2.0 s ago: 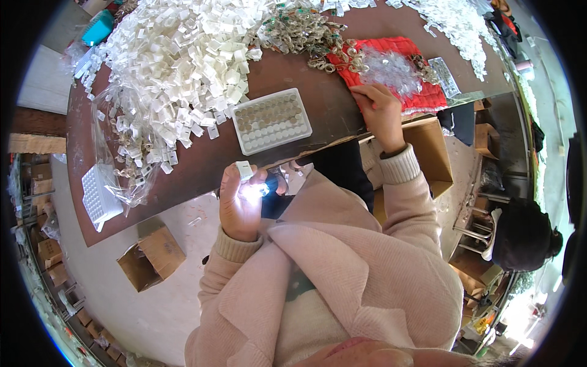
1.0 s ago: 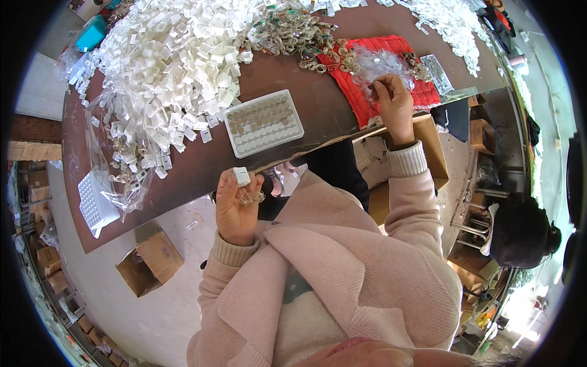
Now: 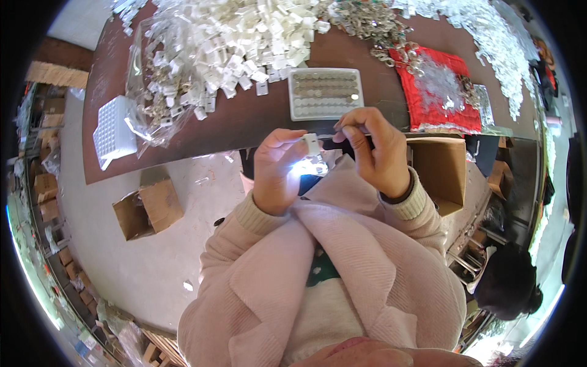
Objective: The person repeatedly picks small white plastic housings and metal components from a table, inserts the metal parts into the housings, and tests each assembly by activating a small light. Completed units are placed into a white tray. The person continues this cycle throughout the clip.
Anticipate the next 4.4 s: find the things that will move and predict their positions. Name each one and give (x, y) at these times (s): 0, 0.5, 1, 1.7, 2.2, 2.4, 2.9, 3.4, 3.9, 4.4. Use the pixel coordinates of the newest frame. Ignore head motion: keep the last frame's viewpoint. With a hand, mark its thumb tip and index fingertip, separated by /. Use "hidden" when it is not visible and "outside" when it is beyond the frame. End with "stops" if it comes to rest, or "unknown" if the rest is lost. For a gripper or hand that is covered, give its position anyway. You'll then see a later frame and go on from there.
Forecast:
white LED keychain light: (311, 144) (310, 145) (309, 145) (312, 147) (309, 148) (312, 150) (317, 148) (313, 144) (314, 148) (286, 143)
small clear plastic tab: hidden hidden hidden hidden hidden (421, 111) (411, 108) (319, 141) (317, 143) hidden
left hand: (298, 146)/(300, 134) (295, 143)/(301, 134) (295, 141)/(300, 134) (297, 145)/(302, 135) (294, 146)/(300, 136) (298, 147)/(304, 138) (306, 147)/(312, 137) (302, 145)/(306, 134) (306, 150)/(303, 140) (283, 135)/(296, 127)
right hand: (352, 128)/(351, 123) (420, 111)/(423, 114) (429, 105)/(429, 104) (413, 101)/(410, 99) (434, 114)/(435, 109) (426, 115)/(426, 109) (415, 109)/(414, 105) (327, 141)/(325, 136) (326, 142)/(320, 138) (401, 49)/(405, 42)

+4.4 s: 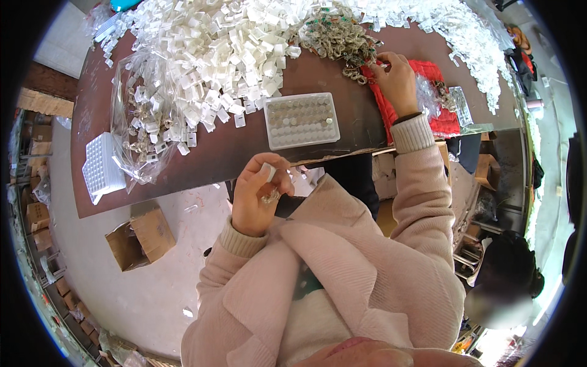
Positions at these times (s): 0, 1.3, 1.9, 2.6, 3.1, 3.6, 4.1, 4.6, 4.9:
white LED keychain light: (267, 172) (262, 177) (257, 179) (256, 171) (254, 165) (248, 179) (244, 186) stops
white hinged plastic housing: hidden hidden hidden hidden (267, 149) (258, 159) (252, 163) stops
metal keychain clasp with circuit board: (374, 64) (291, 171) (286, 173) (296, 165) (291, 157) (278, 170) (270, 174) (275, 179) (274, 180)
left hand: (263, 165)/(275, 156) (281, 169)/(285, 157) (274, 174)/(282, 163) (226, 107)/(229, 98) (270, 158)/(267, 144) (271, 171)/(261, 160) (265, 177)/(249, 171) stops
right hand: (372, 64)/(377, 56) (294, 175)/(293, 164) (294, 174)/(285, 161) (304, 161)/(300, 155) (301, 162)/(296, 148) (288, 166)/(284, 159) (281, 181)/(275, 171) (279, 176)/(278, 162) (283, 172)/(284, 160)

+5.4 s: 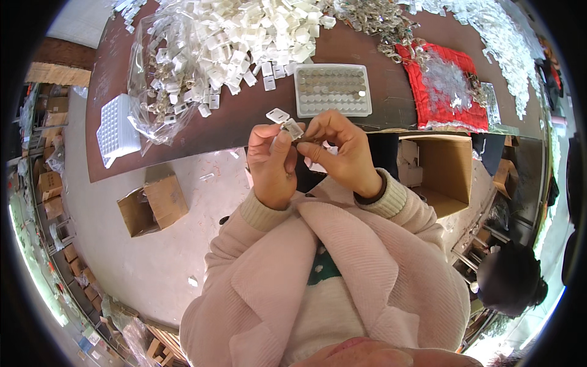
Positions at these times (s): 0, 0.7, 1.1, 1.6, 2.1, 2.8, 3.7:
white hinged plastic housing: (284, 122) (289, 119) (308, 114) (309, 115) (313, 117) (298, 114) (299, 121)
metal keychain clasp with circuit board: (298, 141) (311, 151) (322, 147) (325, 149) (326, 156) (314, 149) (319, 151)
button cell battery: hidden (354, 101) (351, 99) (346, 105) (316, 127) hidden hidden
left hand: (278, 134)/(278, 130) (283, 132)/(281, 123) (299, 127)/(298, 120) (302, 127)/(302, 120) (307, 130)/(307, 123) (291, 123)/(292, 119) (293, 130)/(297, 131)
right hand: (303, 147)/(309, 133) (361, 102)/(360, 95) (358, 99)/(359, 93) (351, 107)/(348, 99) (329, 129)/(322, 116) (329, 94)/(324, 87) (320, 130)/(314, 112)

